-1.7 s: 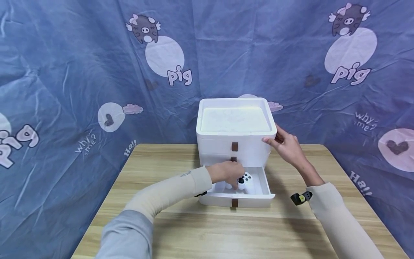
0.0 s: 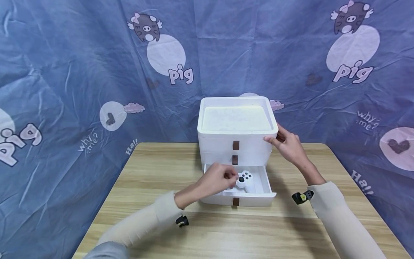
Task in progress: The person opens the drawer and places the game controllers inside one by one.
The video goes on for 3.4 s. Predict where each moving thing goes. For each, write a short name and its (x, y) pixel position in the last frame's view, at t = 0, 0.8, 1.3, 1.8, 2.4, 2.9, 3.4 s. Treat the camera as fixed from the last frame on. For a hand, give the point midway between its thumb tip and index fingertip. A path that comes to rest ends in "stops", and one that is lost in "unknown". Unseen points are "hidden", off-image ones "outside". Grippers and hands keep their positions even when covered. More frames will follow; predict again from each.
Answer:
white game controller: (236, 178) (236, 178) (236, 178) (235, 177) (234, 169) hidden hidden
white drawer with brown tab: (236, 191) (236, 191) (236, 191) (236, 189) (234, 177) (234, 172) (234, 168)
left hand: (242, 181) (239, 212) (245, 212) (245, 205) (243, 188) (242, 179) (242, 174)

